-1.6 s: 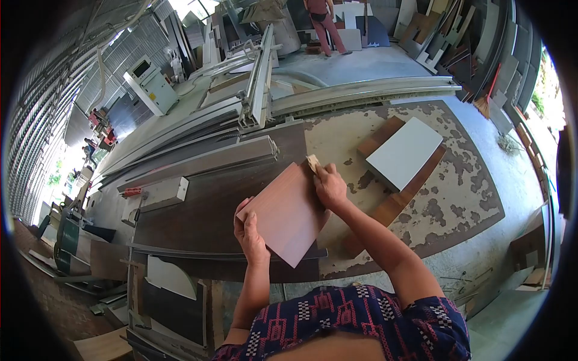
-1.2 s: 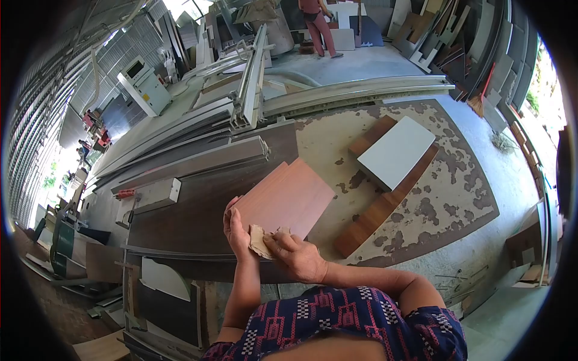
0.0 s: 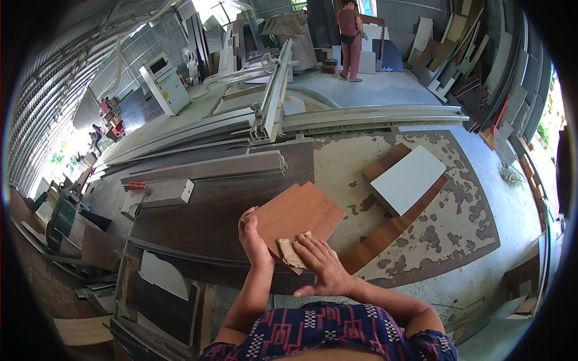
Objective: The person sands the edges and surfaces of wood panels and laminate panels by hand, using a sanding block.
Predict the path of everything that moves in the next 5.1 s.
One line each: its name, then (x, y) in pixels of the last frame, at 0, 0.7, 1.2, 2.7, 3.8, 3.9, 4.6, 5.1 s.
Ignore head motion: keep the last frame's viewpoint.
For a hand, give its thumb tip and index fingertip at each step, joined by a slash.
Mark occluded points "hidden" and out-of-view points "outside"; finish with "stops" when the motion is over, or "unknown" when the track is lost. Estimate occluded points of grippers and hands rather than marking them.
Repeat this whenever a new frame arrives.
worn tan sanding pad: (292, 252) (349, 190) (288, 179) (269, 244) (330, 173) (334, 196) (465, 246) (456, 252)
reddish-brown notched panel with label: (296, 221) (320, 210) (278, 215) (273, 210) (283, 227) (277, 220) (386, 190) (409, 188)
left hand: (253, 220)/(252, 210) (298, 227)/(287, 219) (262, 224)/(258, 217) (240, 225)/(246, 221) (235, 242)/(243, 232) (229, 235)/(239, 226) (362, 185)/(364, 185) (394, 187)/(394, 192)
right hand: (297, 283)/(299, 246) (344, 214)/(344, 191) (303, 189)/(295, 179) (284, 253)/(274, 243) (333, 180)/(330, 184) (339, 195)/(340, 198) (481, 246)/(479, 241) (475, 249)/(473, 240)

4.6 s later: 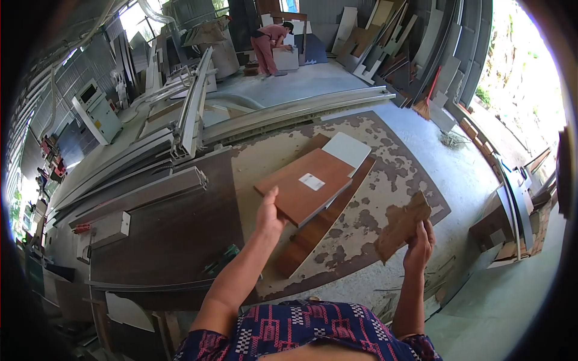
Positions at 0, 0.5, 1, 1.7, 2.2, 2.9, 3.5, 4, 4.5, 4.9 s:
worn tan sanding pad: (403, 226) (395, 232) (326, 208) (259, 217) (275, 221) (255, 222) (288, 218) (316, 218) (175, 263) (257, 196)
reddish-brown notched panel with label: (305, 185) (332, 177) stops
dark gray notched laminate panel: (132, 346) (132, 346) (132, 346) (132, 346) (129, 346) (89, 348) (116, 268) (188, 229) (199, 225) (189, 238)
left hand: (274, 186)/(279, 185) (310, 182)/(314, 185) (171, 258)/(174, 253) (170, 358)/outside (170, 353)/(149, 355) unknown
right hand: (421, 222)/(417, 217) (416, 226)/(412, 216) (339, 195)/(326, 195) (263, 203)/(257, 203) (278, 204)/(274, 203) (263, 206)/(259, 205) (299, 204)/(292, 202) (316, 215)/(316, 205) (194, 280)/(178, 266) (254, 199)/(255, 194)

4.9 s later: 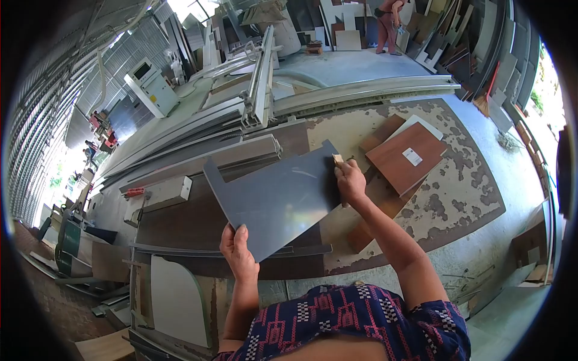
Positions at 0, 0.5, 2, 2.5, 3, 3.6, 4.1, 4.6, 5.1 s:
worn tan sanding pad: (340, 167) (259, 180) (313, 166) (261, 132) (224, 207) (222, 196) (296, 184) (479, 190) (476, 226)
dark gray notched laminate panel: (275, 200) (281, 199) (278, 186) (251, 174) (245, 177) (247, 184) (246, 192) (331, 156) (404, 156)
left hand: (241, 228)/(243, 219) (245, 233)/(247, 222) (265, 195)/(246, 180) (230, 200)/(225, 205) (209, 211)/(215, 209) (234, 230)/(223, 219) (223, 228)/(218, 219) (288, 178)/(292, 173) (378, 171)/(378, 173)
right hand: (336, 169)/(337, 165) (270, 197)/(260, 175) (324, 179)/(314, 157) (279, 143)/(272, 130) (240, 222)/(223, 203) (241, 206)/(229, 189) (309, 191)/(306, 188) (480, 192)/(478, 183) (481, 221)/(480, 214)

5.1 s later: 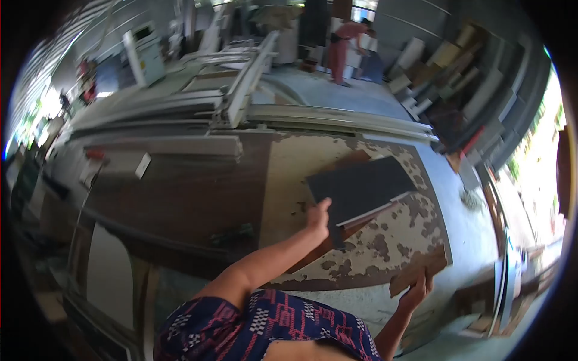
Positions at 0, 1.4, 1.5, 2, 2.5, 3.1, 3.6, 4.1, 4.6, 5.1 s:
worn tan sanding pad: (417, 273) hidden hidden (290, 209) (126, 257) (117, 253) (117, 253) (118, 262) (119, 267) (124, 271)
dark gray notched laminate panel: (359, 191) (321, 202) stops

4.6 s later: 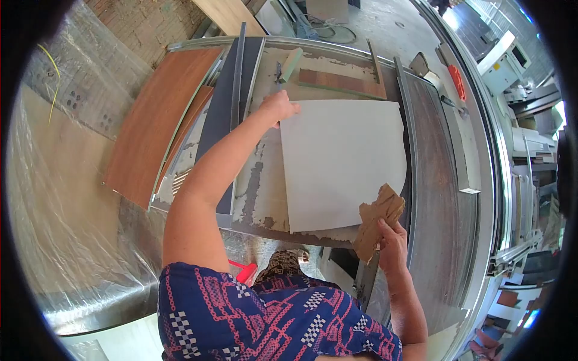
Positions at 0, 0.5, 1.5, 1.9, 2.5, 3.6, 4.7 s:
worn tan sanding pad: (378, 222) (376, 236) (320, 213) (254, 110) (244, 177) (480, 252) outside
white panel with curved edge: (342, 164) (336, 182) (341, 184) stops
thin dark gray strip: (238, 77) (238, 77) (238, 77) (234, 68) (218, 113) (403, 299) outside
left hand: (299, 111)/(286, 102) (282, 149)/(267, 138) (227, 232)/(189, 202) (219, 228)/(188, 197) (209, 196)/(219, 178) (345, 337)/(367, 318) (392, 349)/(402, 345)
right hand: (381, 222)/(376, 212) (376, 240)/(375, 224) (321, 209)/(321, 180) (232, 122)/(256, 123) (236, 172)/(241, 170) (472, 273)/(480, 259) outside/(424, 359)

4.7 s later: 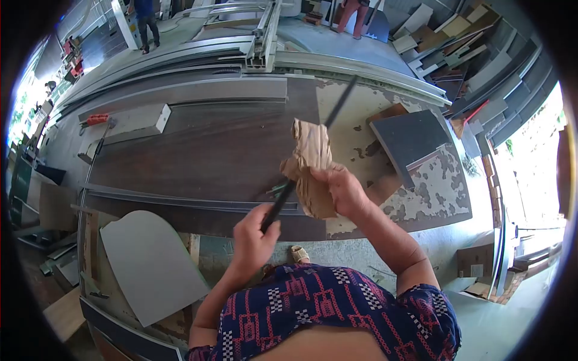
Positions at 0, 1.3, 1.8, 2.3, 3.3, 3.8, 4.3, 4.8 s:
worn tan sanding pad: (310, 168) (388, 95) (192, 266) (179, 282) (191, 211) (234, 205) (227, 176) (170, 195)
white panel with curved edge: (152, 264) (152, 264) (149, 270) (145, 268) (156, 245) (230, 195) (234, 194) (234, 188)
thin dark gray strip: (309, 155) (424, 156) stops
left hand: (276, 223)/(271, 209) (163, 292)/(149, 271) (145, 316)/(139, 321) (153, 328)/(154, 325) (166, 304)/(166, 295) (203, 235)/(208, 226) (194, 229)/(206, 218) (216, 236)/(215, 228)
right hand: (316, 167)/(307, 162) (391, 93)/(388, 97) (190, 266)/(196, 267) (176, 283)/(180, 284) (190, 211)/(186, 208) (269, 210)/(245, 202) (243, 181)/(234, 171) (183, 200)/(176, 190)

